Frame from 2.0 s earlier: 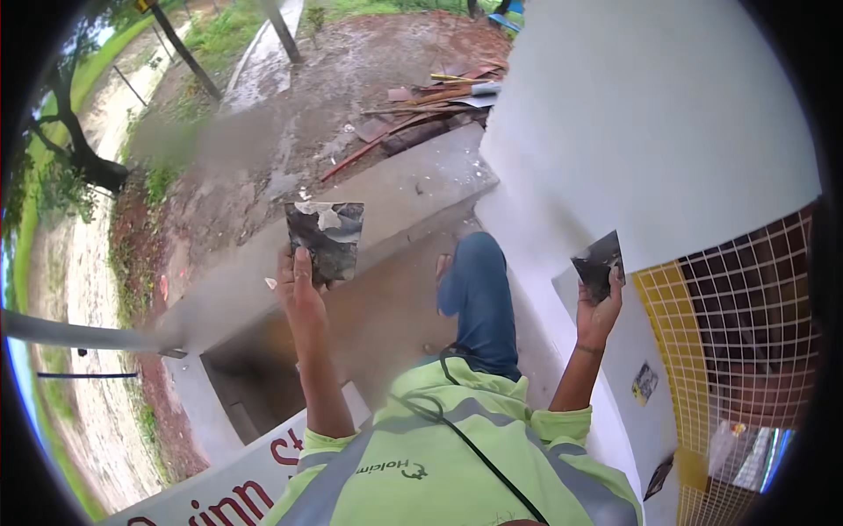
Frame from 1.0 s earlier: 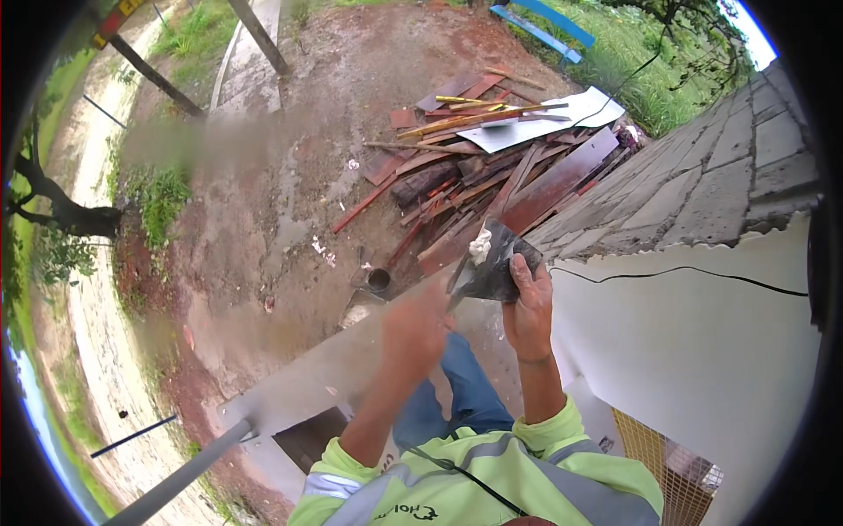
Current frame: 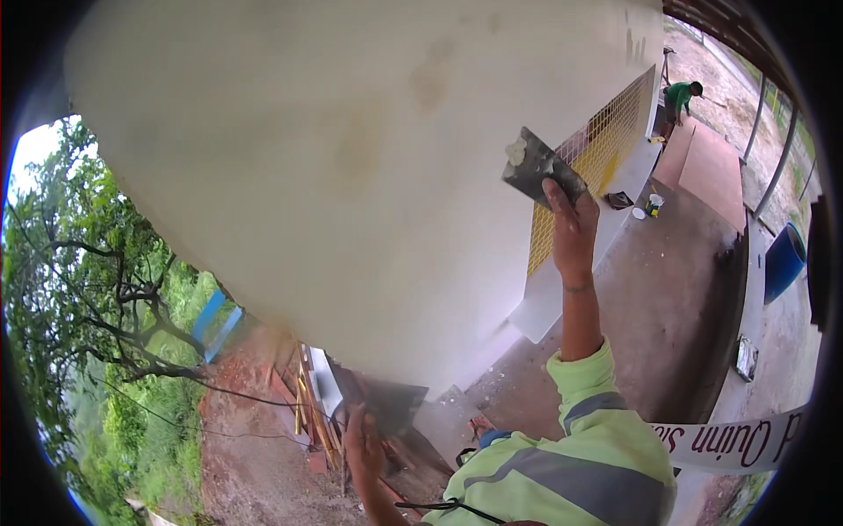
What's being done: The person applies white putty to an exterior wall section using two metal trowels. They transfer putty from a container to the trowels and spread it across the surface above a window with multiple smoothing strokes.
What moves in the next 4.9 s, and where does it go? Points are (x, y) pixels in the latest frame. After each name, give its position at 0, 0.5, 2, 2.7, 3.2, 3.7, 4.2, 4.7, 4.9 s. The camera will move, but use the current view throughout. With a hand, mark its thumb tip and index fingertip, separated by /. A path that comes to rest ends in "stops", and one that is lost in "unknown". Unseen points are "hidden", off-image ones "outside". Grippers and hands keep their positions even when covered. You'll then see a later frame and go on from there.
putty-smeared metal trowel blade: (393, 405) (312, 401) (396, 402) (396, 395) (397, 393) (398, 390) stops
dark metal trowel blade: (541, 170) (433, 86) (440, 101) (458, 62) (449, 84) (473, 74) (459, 75) (468, 51) (503, 48)
left hand: (365, 415)/(363, 403) (294, 411)/(297, 404) (372, 397)/(374, 396) (374, 394)/(374, 388) (372, 390)/(372, 384) (371, 387)/(372, 382) (388, 380)/(393, 377) (378, 388)/(380, 383) (379, 385)/(382, 381)
right hand: (545, 184)/(539, 173) (452, 109)/(439, 75) (462, 122)/(445, 87) (483, 81)/(471, 46) (477, 103)/(460, 66) (496, 90)/(488, 55) (486, 91)/(476, 54) (493, 70)/(477, 39) (525, 68)/(505, 38)

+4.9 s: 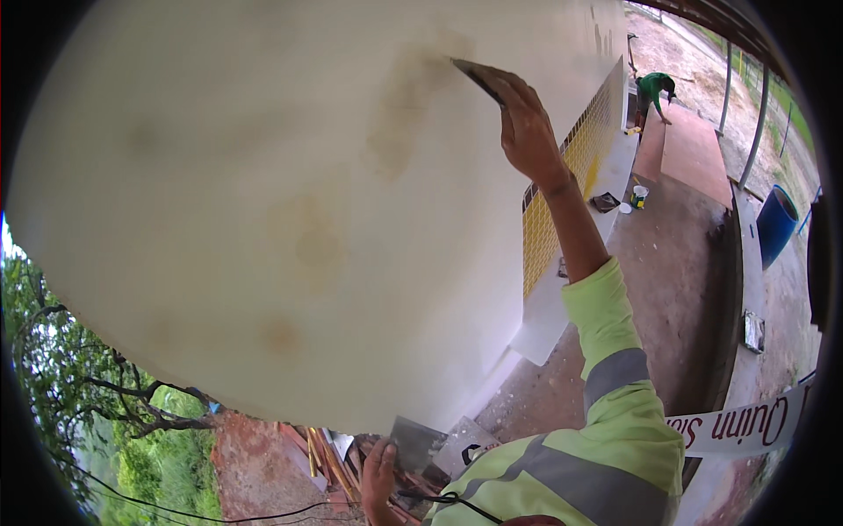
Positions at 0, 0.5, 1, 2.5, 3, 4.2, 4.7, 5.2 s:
dark metal trowel blade: (477, 78) (462, 114) (426, 30) (431, 56) (432, 23) (444, 34) (426, 100) (406, 88)
left hand: (391, 445)/(393, 438) (392, 444)/(394, 437) (395, 446)/(395, 440) (400, 443)/(404, 438) (391, 456)/(392, 451) (399, 443)/(403, 437) (404, 441)/(405, 437) (406, 440)/(411, 434)
right hand: (504, 97)/(478, 66) (487, 131)/(466, 103) (454, 61)/(433, 25) (451, 81)/(428, 37) (478, 40)/(432, 19) (465, 70)/(446, 26) (457, 115)/(427, 73) (439, 101)/(413, 61)

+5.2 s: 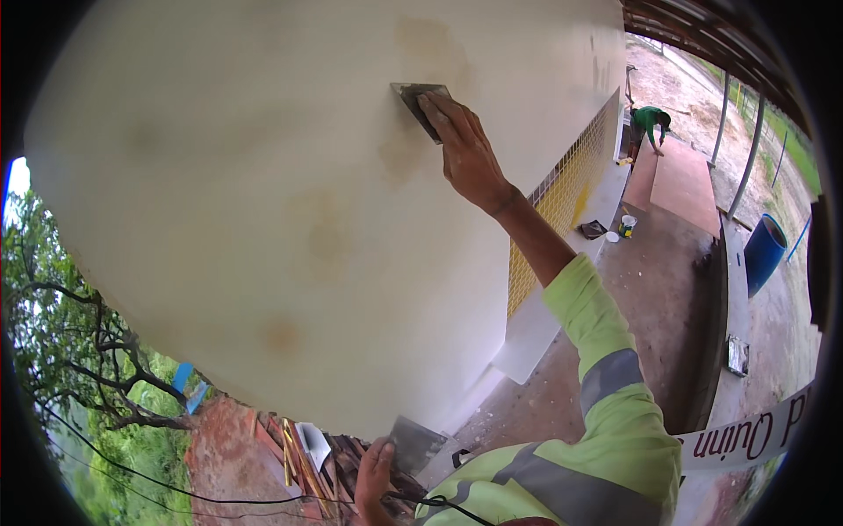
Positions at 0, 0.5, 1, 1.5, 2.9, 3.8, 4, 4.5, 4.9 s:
dark metal trowel blade: (421, 107) (433, 103) (441, 47) (460, 36) (475, 39) (459, 69) (445, 7) (463, 103) (460, 91)
right hand: (449, 122)/(431, 83) (459, 114)/(435, 80) (467, 72)/(443, 42) (484, 60)/(465, 28) (490, 54)/(476, 33) (486, 78)/(457, 49) (481, 29)/(447, 0) (483, 124)/(463, 93) (471, 115)/(459, 93)

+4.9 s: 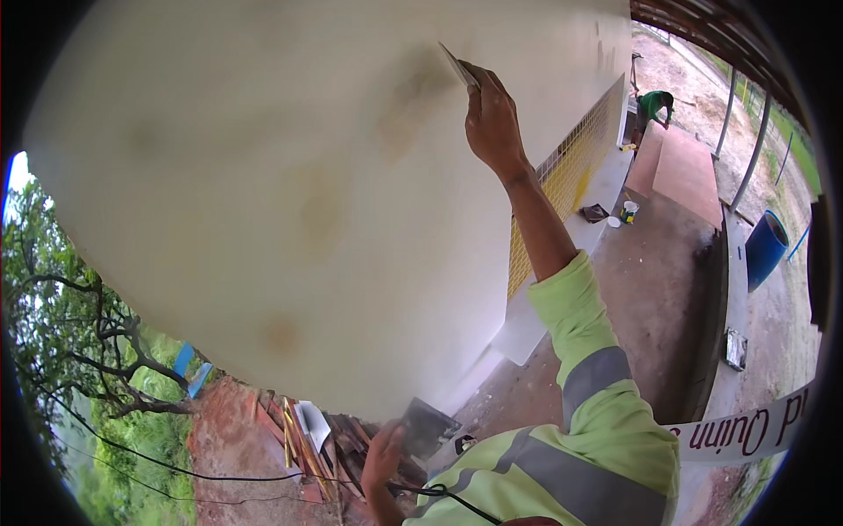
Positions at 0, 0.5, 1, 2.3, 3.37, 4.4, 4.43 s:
dark metal trowel blade: (460, 67) (462, 140) (445, 118) (395, 207) (418, 179) (390, 226) (387, 240)
left hand: (402, 428)/(406, 421) (393, 432)/(396, 428) stops
right hand: (470, 91)/(458, 69) (479, 152)/(460, 127) (458, 131)/(447, 110) (429, 214)/(404, 179) (435, 213)/(421, 174) (405, 249)/(386, 223) (399, 256)/(380, 234)

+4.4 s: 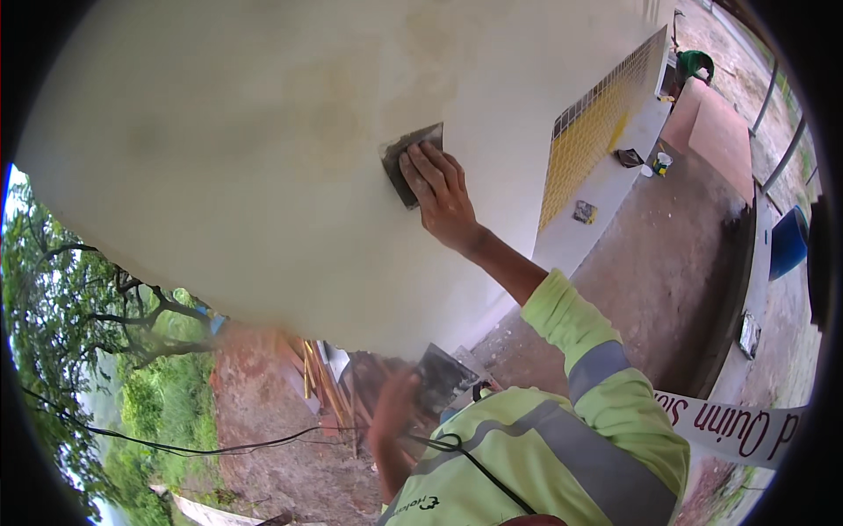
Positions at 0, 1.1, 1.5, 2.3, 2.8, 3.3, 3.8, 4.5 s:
dark metal trowel blade: (412, 162) (393, 193) (407, 167) (454, 154) (462, 115) (504, 30) (345, 149) (327, 137)
right hand: (425, 180)/(404, 155) (414, 203)/(392, 173) (431, 185)/(403, 158) (474, 174)/(450, 141) (482, 139)/(460, 105) (513, 55)/(510, 27) (376, 171)/(362, 112) (358, 164)/(333, 118)

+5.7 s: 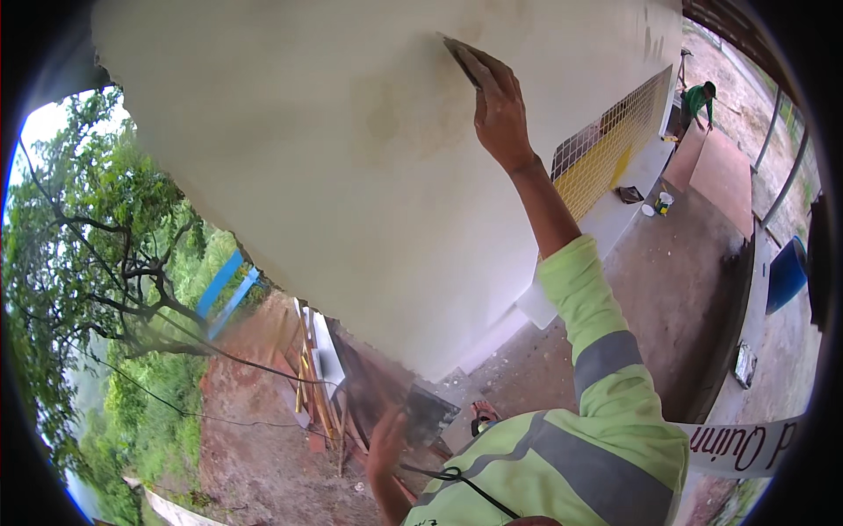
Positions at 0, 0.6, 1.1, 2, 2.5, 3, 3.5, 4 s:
putty-smeared metal trowel blade: (429, 413) (435, 411) (437, 410) (420, 405) (428, 376) (457, 389) (421, 402) (457, 386)
dark metal trowel blade: (461, 60) (435, 72) (460, 41) (491, 328) (480, 382) (479, 339) (519, 360) (530, 387)
left hand: (403, 414)/(405, 410) (408, 412)/(411, 407) (411, 410)/(415, 408) (397, 413)/(406, 404) (420, 388)/(415, 371) (433, 399)/(429, 380) (397, 413)/(388, 397) (435, 398)/(434, 380)
right hand: (482, 80)/(470, 50) (455, 93)/(433, 61) (489, 60)/(460, 29) (505, 334)/(495, 318) (496, 396)/(481, 392) (496, 343)/(489, 336) (538, 348)/(533, 344) (551, 370)/(547, 367)

